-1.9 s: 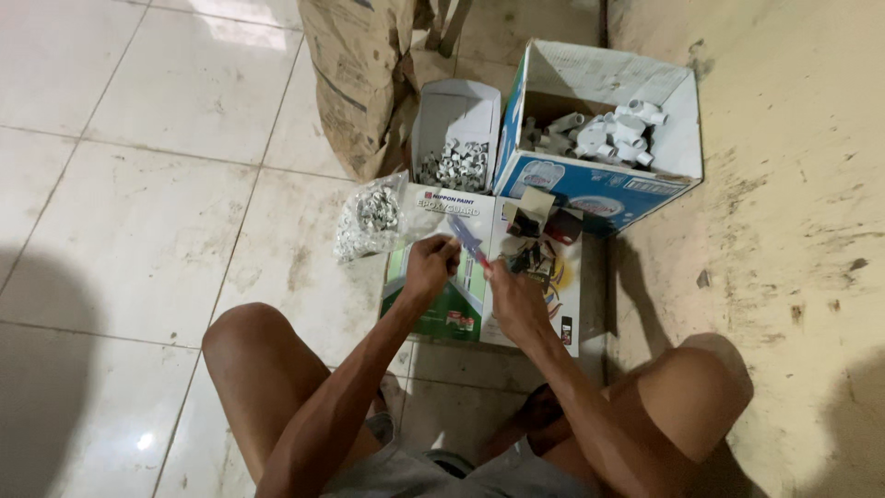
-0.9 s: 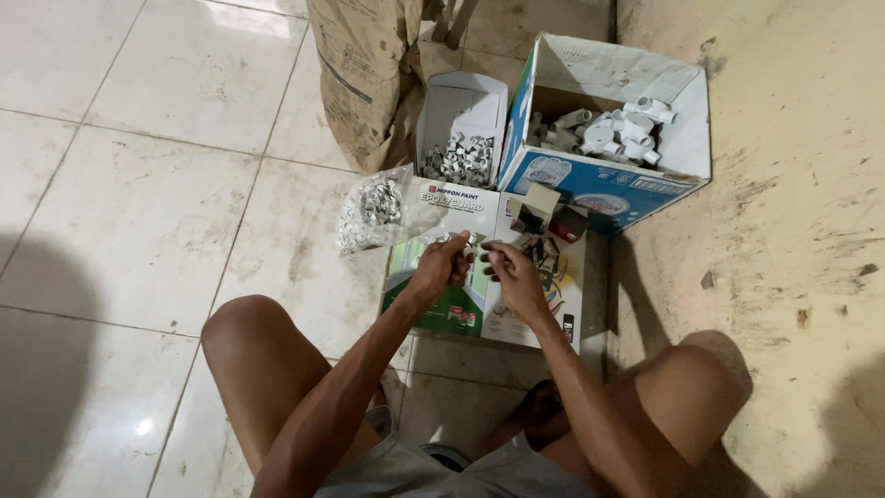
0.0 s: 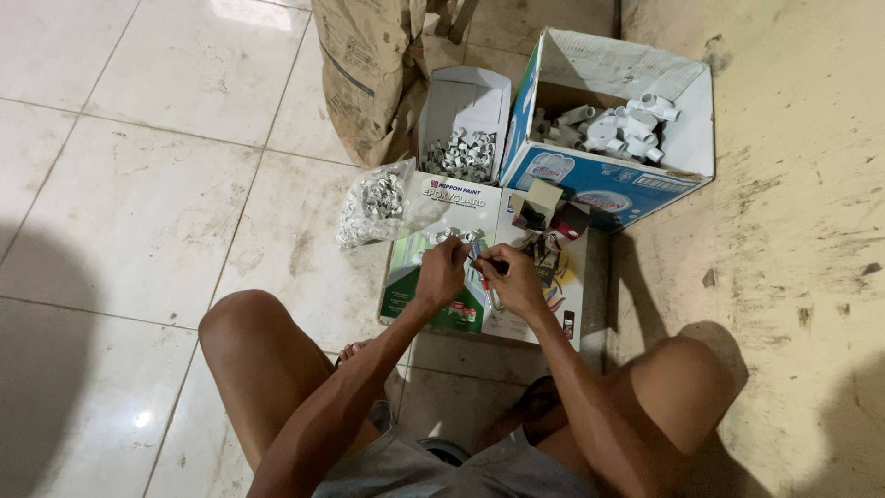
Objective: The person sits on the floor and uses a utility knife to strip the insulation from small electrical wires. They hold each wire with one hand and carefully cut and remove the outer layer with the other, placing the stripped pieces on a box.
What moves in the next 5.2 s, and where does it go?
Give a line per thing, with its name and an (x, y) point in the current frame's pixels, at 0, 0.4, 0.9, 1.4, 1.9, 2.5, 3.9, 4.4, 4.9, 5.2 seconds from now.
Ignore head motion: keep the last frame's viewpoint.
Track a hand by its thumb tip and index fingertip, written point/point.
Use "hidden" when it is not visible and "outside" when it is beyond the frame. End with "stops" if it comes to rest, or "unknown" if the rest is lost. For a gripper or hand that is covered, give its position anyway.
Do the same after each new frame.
small white cable clip: (466, 249) (423, 243) (416, 249) hidden hidden hidden hidden hidden hidden hidden
small white cable clip: hidden hidden hidden (417, 258) (417, 258) (422, 260) (467, 249) (476, 242) (479, 246) (479, 252)
small steel nail: hidden hidden hidden hidden hidden hidden (514, 249) (497, 240) (489, 242) (485, 242)
left hand: (465, 241)/(464, 254) (428, 238)/(426, 245) (419, 246)/(415, 253) (408, 252)/(404, 259) (420, 268)/(415, 257) (424, 268)/(415, 261) (473, 257)/(465, 248) (479, 246)/(480, 242) (483, 249)/(481, 249) (481, 249)/(482, 256)
right hand: (477, 265)/(480, 258) (478, 274)/(478, 276) (454, 273)/(460, 268) (456, 265)/(458, 259) (468, 229)/(473, 235) (524, 259)/(524, 258) (514, 251)/(514, 246) (510, 239)/(504, 235) (499, 243)/(494, 235) (496, 244)/(487, 237)

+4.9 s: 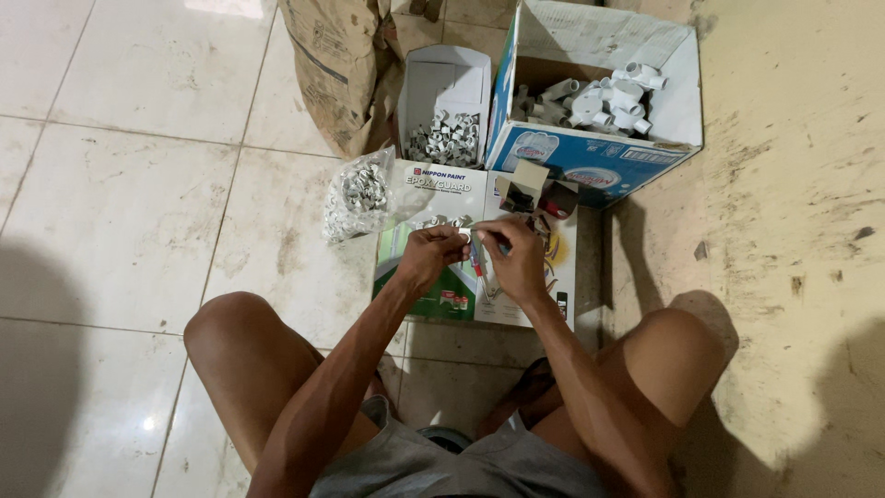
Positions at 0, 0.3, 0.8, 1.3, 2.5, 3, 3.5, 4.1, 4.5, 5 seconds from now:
screwdriver with blue and red handle: (478, 266) (478, 266) (478, 266) (478, 266) (475, 254) (488, 231) (494, 239) (499, 237) (479, 246) (493, 241)
left hand: (467, 236)/(466, 237) (465, 237)/(467, 244) (455, 247)/(454, 255) (459, 226)/(459, 242) (457, 235)/(460, 241) (451, 230)/(456, 242) stops
right hand: (481, 230)/(476, 223) (478, 232)/(469, 224) (464, 245)/(461, 228) (469, 232)/(468, 231) (463, 262)/(482, 266) (495, 259)/(492, 248) (497, 259)/(491, 253) (502, 261)/(495, 258) (488, 270)/(484, 263) (497, 259)/(493, 259)

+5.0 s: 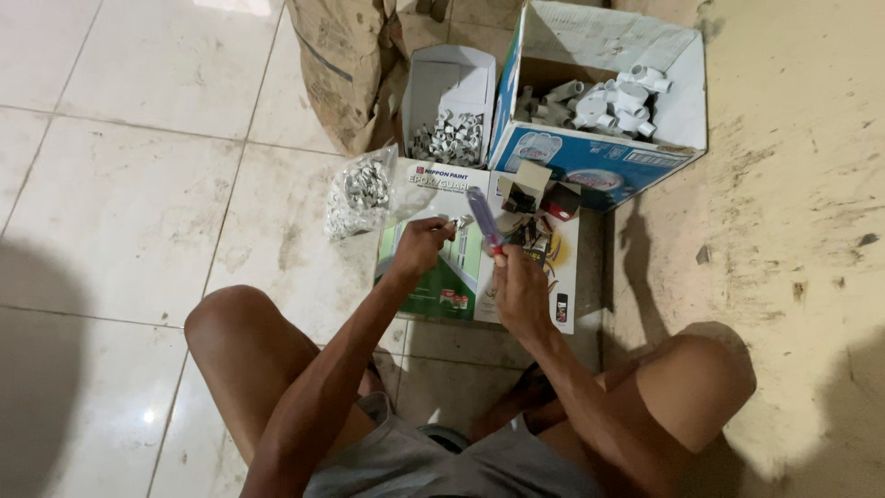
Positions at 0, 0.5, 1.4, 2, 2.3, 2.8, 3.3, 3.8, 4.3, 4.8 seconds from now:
screwdriver with blue and red handle: (492, 238) (485, 237) (498, 242) (485, 263) (489, 252) stops
small white cable clip: (452, 225) (451, 227) (447, 209) (463, 256) (462, 261) (423, 247) hidden hidden hidden hidden
left hand: (452, 228)/(455, 238) (451, 225)/(455, 238) (438, 206)/(445, 218) (465, 252)/(465, 264) (466, 258)/(463, 272) (428, 252)/(423, 254) (420, 253)/(415, 228) (426, 249)/(420, 237) (427, 249)/(426, 247) (441, 262)/(438, 249)
right hand: (498, 258)/(494, 258) (491, 261)/(490, 259) (500, 255)/(502, 267) (495, 267)/(501, 268) (465, 266)/(463, 255) (457, 271)/(463, 285) (497, 241)/(497, 234) (530, 258)/(529, 247) (527, 255)/(528, 250) (529, 247)/(532, 247)

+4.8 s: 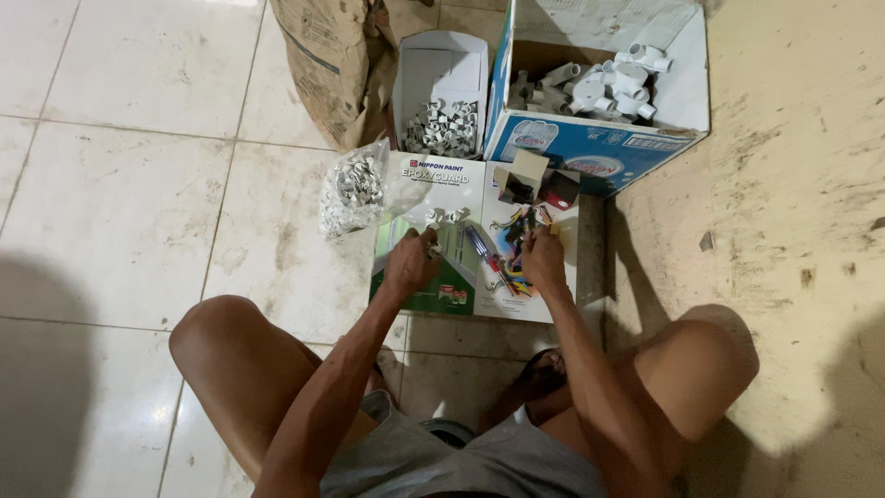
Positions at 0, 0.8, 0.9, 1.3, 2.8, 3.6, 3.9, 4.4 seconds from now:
small white cable clip: (431, 245) (463, 228) (462, 230) (461, 229) (461, 231) (468, 237) (469, 240) (464, 245)
left hand: (438, 257)/(435, 244) (461, 228)/(456, 227) (464, 229)/(459, 227) (469, 238)/(460, 234) (462, 231)/(454, 227) (472, 231)/(467, 237) (473, 240)/(467, 241) (470, 243)/(466, 245)
right hand: (528, 238)/(531, 238) (476, 231)/(474, 231) (475, 230)/(475, 226) (475, 232)/(472, 224) (471, 232)/(474, 228) (474, 243)/(473, 232) (479, 245)/(474, 237) (475, 244)/(468, 233)

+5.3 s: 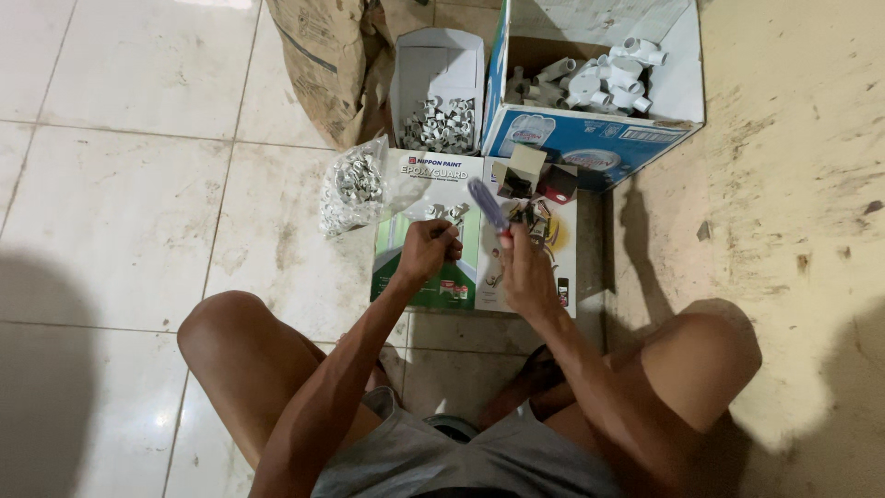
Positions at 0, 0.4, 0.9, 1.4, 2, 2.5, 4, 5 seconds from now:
screwdriver with blue and red handle: (499, 224) (489, 235) (492, 230) (485, 232) (479, 234) (502, 225) (477, 244) (492, 226)
left hand: (456, 228)/(456, 229) (454, 229)/(455, 232) (453, 229)/(455, 229) (450, 227)/(450, 226) (451, 227)/(454, 229) (451, 226)/(454, 228) (452, 229)/(456, 233) (460, 218)/(467, 245)
right hand: (504, 244)/(499, 241) (497, 253)/(490, 248) (497, 247)/(490, 252) (494, 251)/(492, 253) (491, 255)/(489, 256) (506, 243)/(496, 244) (484, 261)/(487, 264) (472, 251)/(476, 240)

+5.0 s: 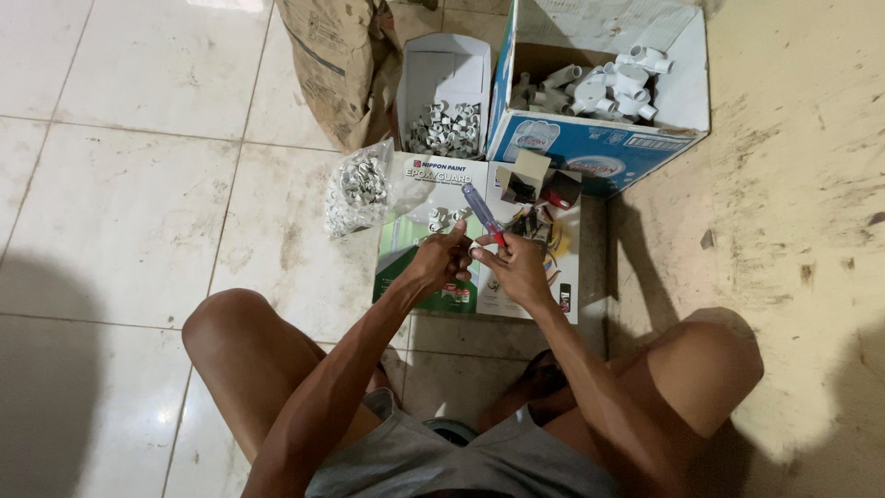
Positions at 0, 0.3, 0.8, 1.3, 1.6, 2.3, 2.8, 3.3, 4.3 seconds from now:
screwdriver with blue and red handle: (494, 230) (502, 244) (490, 250) (493, 257) stops
small white cable clip: (470, 246) (452, 241) (448, 254) (434, 245) hidden hidden hidden hidden hidden
small white cable clip: hidden hidden hidden hidden hidden hidden (431, 240) (451, 244) (460, 237)
left hand: (463, 221)/(470, 248) (446, 217)/(456, 246) (450, 229)/(453, 258) (434, 238)/(435, 261) (419, 231)/(420, 247) (444, 257)/(445, 243) (436, 260)/(437, 247) (459, 248)/(449, 242) (464, 236)/(467, 244)
right hand: (475, 254)/(478, 243) (505, 251)/(507, 257) (489, 261)/(499, 242) (453, 276)/(463, 269) (454, 232)/(468, 222) (538, 252)/(535, 247) (524, 237)/(528, 220) (519, 243)/(525, 239) (501, 218)/(496, 219)

